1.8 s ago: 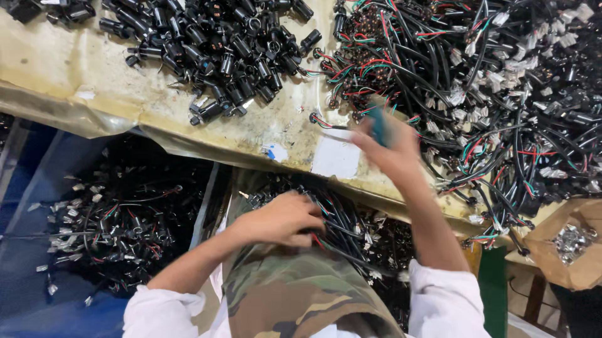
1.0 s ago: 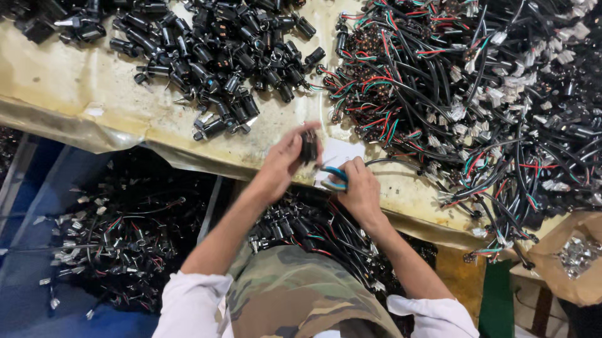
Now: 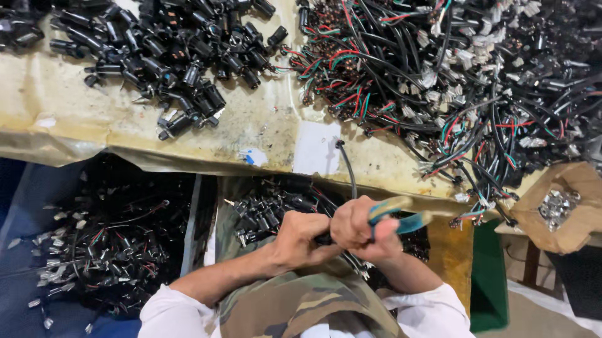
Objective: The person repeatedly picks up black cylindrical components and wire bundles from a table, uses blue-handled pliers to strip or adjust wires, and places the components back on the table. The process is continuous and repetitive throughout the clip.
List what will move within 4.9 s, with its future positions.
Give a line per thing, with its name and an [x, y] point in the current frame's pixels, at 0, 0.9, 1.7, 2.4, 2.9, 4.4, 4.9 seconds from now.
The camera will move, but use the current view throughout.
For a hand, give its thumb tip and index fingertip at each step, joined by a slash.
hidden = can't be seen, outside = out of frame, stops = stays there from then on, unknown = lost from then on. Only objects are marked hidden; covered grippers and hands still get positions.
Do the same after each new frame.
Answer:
blue-handled pliers: [395, 216] [313, 161] [308, 160] [395, 205] [401, 229] [315, 159] [342, 189]
black cylindrical switch housing: [277, 38] [268, 38] [281, 146] [299, 192] [313, 216] hidden hidden
black cylindrical switch housing: hidden hidden [260, 141] [260, 141] [260, 141] [277, 179] [285, 183]
black cable with white connector: hidden [355, 121] [343, 130] [358, 149] [342, 165] hidden hidden
black cable with white connector: hidden hidden hidden hidden hidden [369, 127] [360, 140]
left hand: [340, 248]/[331, 237] [278, 44]/[264, 27] [297, 158]/[293, 145] [310, 206]/[318, 183] [328, 224]/[328, 210] [301, 189]/[279, 165] [281, 171]/[293, 184]
right hand: [407, 227]/[372, 235] [328, 155]/[325, 144] [306, 163]/[312, 152] [341, 200]/[352, 191] [356, 223]/[356, 206] [322, 171]/[323, 153] [318, 186]/[328, 179]

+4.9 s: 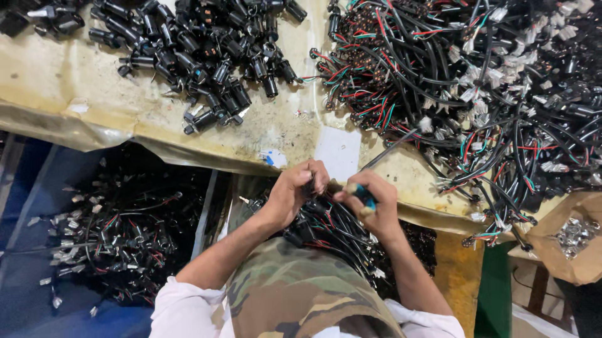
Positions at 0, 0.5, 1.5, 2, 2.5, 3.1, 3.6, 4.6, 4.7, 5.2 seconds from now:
blue-handled pliers: [362, 198] [365, 226] [428, 133] [493, 125] [335, 161] [403, 179] [428, 187] [359, 192] [367, 189] [414, 220]
black cylindrical switch housing: [309, 186] [327, 222] [310, 251] hidden hidden hidden hidden hidden hidden hidden
black cylindrical switch housing: [286, 71] [286, 71] [286, 71] [287, 72] [298, 125] [318, 174] [318, 182] [332, 206] [331, 202] [350, 233]
black cable with white connector: [386, 152] [366, 152] [357, 265] hidden hidden hidden hidden hidden hidden hidden
black cable with white connector: hidden hidden [409, 116] [443, 146] [374, 126] [396, 121] [402, 134] [359, 154] [360, 150] [360, 176]
left hand: [306, 174]/[316, 188] [339, 242]/[341, 224] [301, 269]/[318, 258] [284, 80]/[296, 60] [309, 138]/[298, 119] [333, 187]/[330, 162] [325, 188]/[334, 174] [341, 222]/[332, 209] [343, 219]/[338, 207] [355, 255]/[354, 243]
right hand: [339, 192]/[350, 186] [355, 232]/[352, 219] [409, 132]/[414, 136] [462, 115]/[463, 120] [333, 174]/[341, 154] [364, 171]/[378, 166] [383, 176]/[399, 172] [337, 196]/[349, 193] [346, 194]/[363, 194] [426, 225]/[393, 230]

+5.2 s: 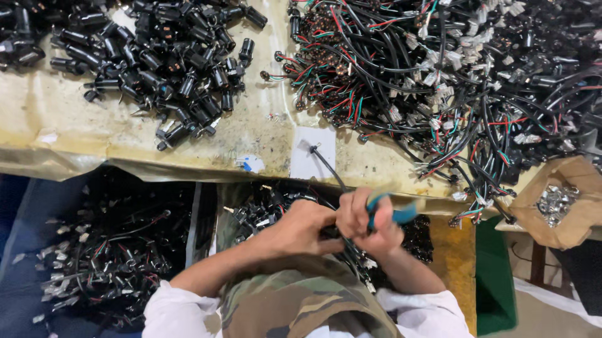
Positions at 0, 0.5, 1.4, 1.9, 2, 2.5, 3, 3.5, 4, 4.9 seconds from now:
blue-handled pliers: [389, 211] [367, 106] [367, 140] [349, 136] [355, 157] [376, 128] [296, 164] [282, 163] [286, 160] [332, 213]
black cylindrical switch housing: hidden hidden hidden hidden hidden hidden hidden [257, 79] [262, 143] [301, 215]
bunch of black cables: [362, 66] [362, 66] [402, 69] [402, 69] [395, 75] [378, 84] [373, 84] stops
bunch of black cylindrical housings: hidden [199, 84] [199, 84] [199, 84] [199, 84] [199, 84] [203, 95] [194, 103] stops
left hand: [337, 252]/[336, 241] [297, 254]/[307, 244] [391, 78]/[435, 62] [467, 16]/[471, 12] [443, 30]/[440, 28] [259, 91]/[255, 48] [223, 97]/[200, 74] [264, 94]/[267, 75] [276, 155]/[262, 132] [318, 231]/[317, 216]
right hand: [400, 215]/[371, 223] [364, 104]/[382, 92] [376, 151]/[379, 135] [359, 149]/[364, 130] [363, 168]/[367, 150] [379, 134]/[388, 122] [296, 171]/[290, 146] [284, 158]/[287, 147] [286, 160]/[281, 140] [308, 220]/[312, 208]

